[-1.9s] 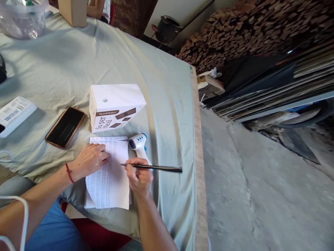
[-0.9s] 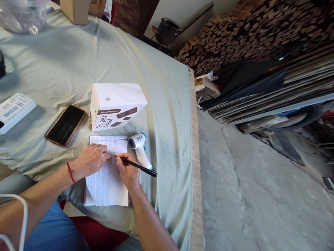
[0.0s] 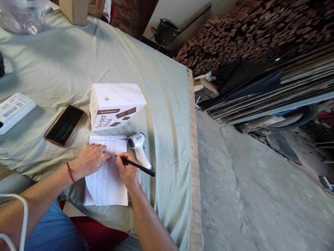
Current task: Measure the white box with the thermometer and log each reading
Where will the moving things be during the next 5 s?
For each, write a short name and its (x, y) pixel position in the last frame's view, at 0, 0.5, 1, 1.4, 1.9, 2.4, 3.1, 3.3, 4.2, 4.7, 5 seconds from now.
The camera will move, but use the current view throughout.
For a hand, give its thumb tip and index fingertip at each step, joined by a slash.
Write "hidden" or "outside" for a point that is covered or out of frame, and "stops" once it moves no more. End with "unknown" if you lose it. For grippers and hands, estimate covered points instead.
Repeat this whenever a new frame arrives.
white Super Meal box: (116, 107) (116, 107) (116, 107) (116, 107) (116, 107) (116, 107) (116, 107) (116, 107) (117, 114) stops
white and blue infrared thermometer: (139, 148) (139, 148) (139, 148) (139, 148) (139, 148) (139, 148) (139, 148) (139, 148) (146, 147) (144, 141) (145, 141)
black pen: (135, 165) (135, 164) (135, 164) (135, 164) (135, 165) (136, 164) (136, 164) (137, 170) (117, 170) stops
left hand: (107, 156)/(106, 160) (107, 156)/(106, 160) (108, 157)/(106, 161) (108, 156)/(107, 160) (108, 156)/(106, 160) (107, 156)/(106, 160) (108, 156)/(106, 161) (107, 154)/(104, 160) (106, 126)/(101, 117) (110, 129)/(108, 123) (110, 130)/(107, 124)
right hand: (118, 156)/(118, 159) (119, 156)/(119, 159) (119, 156)/(118, 158) (119, 156)/(118, 159) (119, 156)/(118, 158) (119, 157)/(119, 159) (121, 157)/(120, 159) (122, 157)/(120, 156) (143, 154)/(133, 152) (146, 151)/(129, 152) (146, 151)/(130, 154)

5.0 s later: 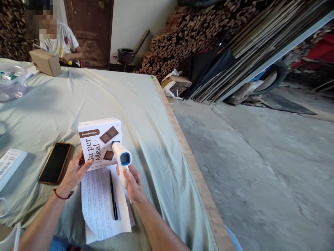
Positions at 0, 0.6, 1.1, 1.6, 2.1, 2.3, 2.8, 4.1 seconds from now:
white Super Meal box: (100, 142) (101, 143) (95, 139) (87, 135) (91, 137) stops
white and blue infrared thermometer: (122, 160) (121, 162) (129, 164) (127, 158) (122, 166) stops
black pen: (113, 195) (113, 195) (113, 195) (113, 195) (113, 195) (115, 198) (138, 184) (129, 185)
left hand: (94, 159)/(93, 152) (95, 159)/(94, 152) (90, 158)/(79, 145) (82, 158)/(66, 151) (106, 189)/(105, 180) (106, 188)/(106, 178) (107, 185)/(107, 184) (107, 185)/(107, 186)
right hand: (126, 169)/(118, 175) (123, 171)/(116, 172) (133, 175)/(123, 173) (124, 167)/(128, 161) (116, 180)/(116, 174) (115, 184)/(110, 177) (122, 180)/(119, 178) (115, 180)/(115, 182)

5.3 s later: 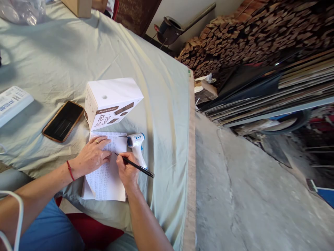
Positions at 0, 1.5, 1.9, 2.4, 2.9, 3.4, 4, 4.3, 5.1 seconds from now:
white Super Meal box: (112, 102) (112, 102) (109, 102) (106, 102) (126, 117) (127, 118) (124, 117) (105, 101) (109, 100)
white and blue infrared thermometer: (137, 146) (137, 146) (137, 146) (148, 144) (152, 146) (147, 145) (152, 149) (150, 146) (136, 142)
black pen: (134, 165) (126, 167) (114, 168) stops
left hand: (107, 157)/(107, 158) (108, 146)/(104, 148) unknown
right hand: (120, 156)/(118, 158) (124, 156)/(120, 148) (130, 154)/(127, 145) (140, 152)/(134, 148) (148, 160)/(132, 156) (141, 158)/(130, 153) (148, 163)/(136, 157) (151, 157)/(135, 146) (130, 149)/(137, 144)

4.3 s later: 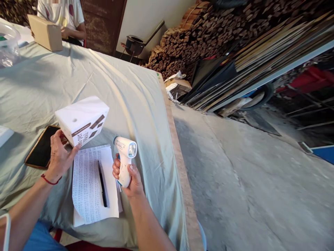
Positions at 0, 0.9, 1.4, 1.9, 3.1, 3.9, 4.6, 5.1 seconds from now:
black pen: (102, 184) (102, 184) (105, 181) (125, 174) (121, 177) stops
left hand: (80, 144)/(66, 130) (93, 168)/(93, 163) (93, 168)/(98, 157) (96, 172)/(97, 174) stops
right hand: (128, 166)/(116, 157) (118, 159)/(124, 154) (103, 174)/(98, 164) (110, 169)/(106, 167) (105, 171)/(105, 173) (106, 170)/(105, 172) stops

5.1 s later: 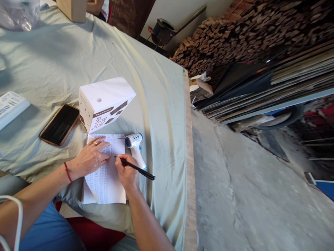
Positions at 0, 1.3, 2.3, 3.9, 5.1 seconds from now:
white Super Meal box: (105, 103) (106, 101) (118, 115) (106, 103) (106, 103)
white and blue infrared thermometer: (135, 146) (136, 144) (128, 148) (136, 144) (136, 147)
black pen: (134, 167) (110, 172) (110, 172) (110, 172) (136, 170)
left hand: (106, 158)/(106, 160) (99, 129)/(90, 114) (105, 133)/(104, 122) (93, 131)/(86, 121) (105, 155)/(104, 159)
right hand: (118, 157)/(117, 160) (131, 151)/(137, 141) (128, 157)/(119, 158) (132, 148)/(139, 144) (120, 156)/(118, 153)

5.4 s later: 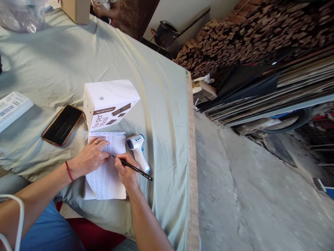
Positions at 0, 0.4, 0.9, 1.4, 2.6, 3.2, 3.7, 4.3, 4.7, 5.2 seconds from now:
white Super Meal box: (109, 105) (109, 105) (109, 105) (109, 105) (109, 105) (109, 105) (108, 103) (121, 116) (121, 117) (114, 106)
white and blue infrared thermometer: (138, 149) (138, 149) (138, 149) (138, 149) (138, 149) (138, 149) (136, 146) (130, 150) (129, 151) (135, 152)
black pen: (132, 167) (132, 167) (132, 168) (132, 168) (133, 168) (121, 169) (108, 169) stops
left hand: (107, 156)/(107, 159) (107, 155)/(108, 159) (108, 155)/(107, 159) (107, 156)/(106, 159) (107, 155)/(106, 159) (101, 138)/(95, 135) (100, 127)/(87, 108) (107, 134)/(104, 122) (107, 135)/(103, 121) (100, 130)/(85, 109)
right hand: (117, 158)/(116, 160) (116, 157)/(115, 160) (118, 157)/(116, 160) (118, 157)/(116, 160) (120, 157)/(119, 160) (124, 159)/(116, 151) (133, 152)/(138, 147) (132, 158)/(121, 160) (131, 159)/(122, 161) (136, 161)/(126, 156)

